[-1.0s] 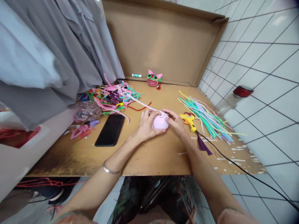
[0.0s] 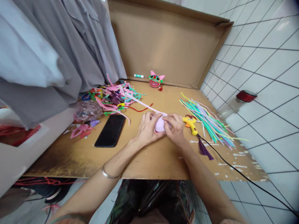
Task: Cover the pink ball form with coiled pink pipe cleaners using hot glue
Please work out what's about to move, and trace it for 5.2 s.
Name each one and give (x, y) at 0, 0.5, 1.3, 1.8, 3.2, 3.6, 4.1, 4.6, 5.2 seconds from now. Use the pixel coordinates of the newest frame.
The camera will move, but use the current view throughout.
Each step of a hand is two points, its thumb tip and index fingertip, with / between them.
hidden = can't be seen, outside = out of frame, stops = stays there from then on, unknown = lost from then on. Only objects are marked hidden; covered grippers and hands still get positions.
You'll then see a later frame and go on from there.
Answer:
pink coiled ball form: (160, 125) (159, 126) (160, 124) (161, 123) (155, 121) stops
yellow hot glue gun: (191, 124) (191, 124) (191, 124) (191, 124) (178, 110) (175, 111) stops
pale pink pipe cleaner: (146, 106) (147, 121) (149, 120) (143, 122) (133, 114) (133, 112) stops
left hand: (165, 131)/(162, 115) (164, 134)/(165, 116) (161, 131)/(163, 115) (163, 133)/(162, 115) (158, 129)/(155, 112) (158, 130)/(157, 112) stops
right hand: (165, 122)/(161, 121) (165, 123)/(159, 121) (168, 121)/(162, 119) (183, 114)/(182, 107) (178, 115)/(182, 113) stops

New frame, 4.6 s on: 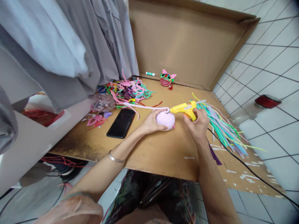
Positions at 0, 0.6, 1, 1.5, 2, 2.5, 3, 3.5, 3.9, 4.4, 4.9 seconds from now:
yellow hot glue gun: (185, 109) (187, 109) (186, 110) (194, 118) (197, 122) stops
pale pink pipe cleaner: (145, 107) (146, 107) (146, 107) (147, 109) (149, 114) (151, 115) (151, 111) (153, 114) (155, 117) (155, 115) (153, 114)
right hand: (185, 115)/(189, 114) (187, 115)/(190, 112) (185, 116)/(188, 115) (191, 120)/(196, 121) (187, 116)/(183, 112) (176, 120)/(169, 118) stops

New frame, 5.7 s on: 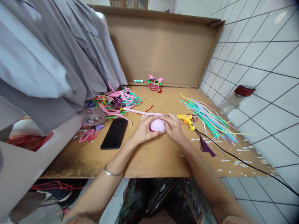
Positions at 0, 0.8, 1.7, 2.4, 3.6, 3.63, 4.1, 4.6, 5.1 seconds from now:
pale pink pipe cleaner: (143, 113) (140, 114) (144, 108) (144, 108) (140, 108) (140, 108) (139, 110) (145, 102) (147, 103)
left hand: (161, 132)/(160, 118) (159, 132)/(159, 118) (158, 132)/(157, 119) (158, 133)/(159, 121) (156, 130)/(158, 122) (156, 130)/(158, 122) (156, 130)/(158, 123) (155, 131)/(157, 123) (156, 126)/(156, 125)

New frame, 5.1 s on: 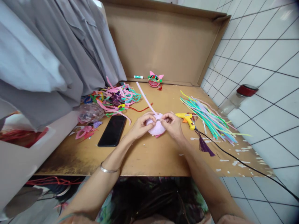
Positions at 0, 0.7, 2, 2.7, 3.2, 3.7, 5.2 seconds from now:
pale pink pipe cleaner: (147, 100) (143, 102) (158, 144) (162, 145) stops
left hand: (156, 124)/(155, 124) (149, 114)/(143, 114) (158, 122)/(160, 120) (159, 123)/(158, 121) (158, 123)/(158, 120) (159, 123)/(158, 120) (157, 122)/(161, 118)

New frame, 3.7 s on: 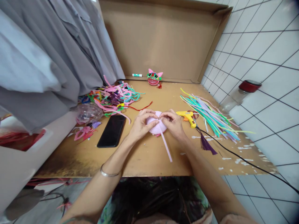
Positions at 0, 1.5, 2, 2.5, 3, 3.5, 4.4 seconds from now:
pale pink pipe cleaner: (165, 143) (163, 143) (163, 142) (151, 137) (153, 136) (148, 134) (147, 132)
left hand: (159, 122)/(158, 119) (157, 121)/(162, 117) (158, 120)/(161, 117) (151, 119)/(156, 114) (157, 122)/(158, 119) (156, 117)/(156, 116) (156, 117)/(155, 116)

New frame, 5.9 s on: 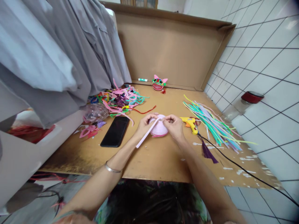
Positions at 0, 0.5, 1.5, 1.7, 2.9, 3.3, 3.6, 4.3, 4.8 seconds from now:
pale pink pipe cleaner: (147, 134) (154, 132) (146, 131) (147, 132) (150, 135) (149, 133) (147, 130) (146, 130) (144, 131)

